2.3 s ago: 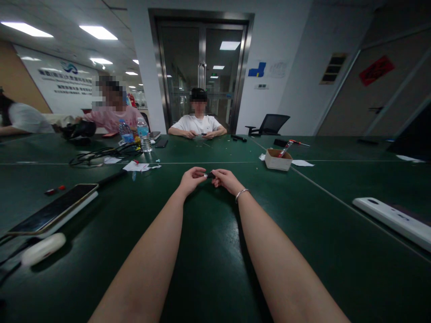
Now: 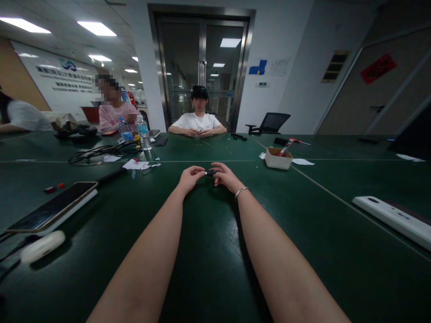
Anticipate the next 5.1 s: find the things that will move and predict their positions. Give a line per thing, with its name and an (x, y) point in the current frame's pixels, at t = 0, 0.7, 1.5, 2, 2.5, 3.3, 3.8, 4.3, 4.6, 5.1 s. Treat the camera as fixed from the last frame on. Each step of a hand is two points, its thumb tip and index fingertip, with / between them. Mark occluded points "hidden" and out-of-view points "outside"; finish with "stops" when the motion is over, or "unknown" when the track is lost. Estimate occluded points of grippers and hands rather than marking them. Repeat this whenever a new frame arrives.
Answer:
left hand: (206, 173)/(205, 171) (203, 170)/(205, 174) (202, 175)/(205, 172) (203, 175)/(204, 171) (204, 174)/(205, 170) (206, 175)/(203, 174) (206, 175)/(204, 177) (205, 173)/(204, 179) (204, 171)/(203, 180) (204, 170)/(202, 182)

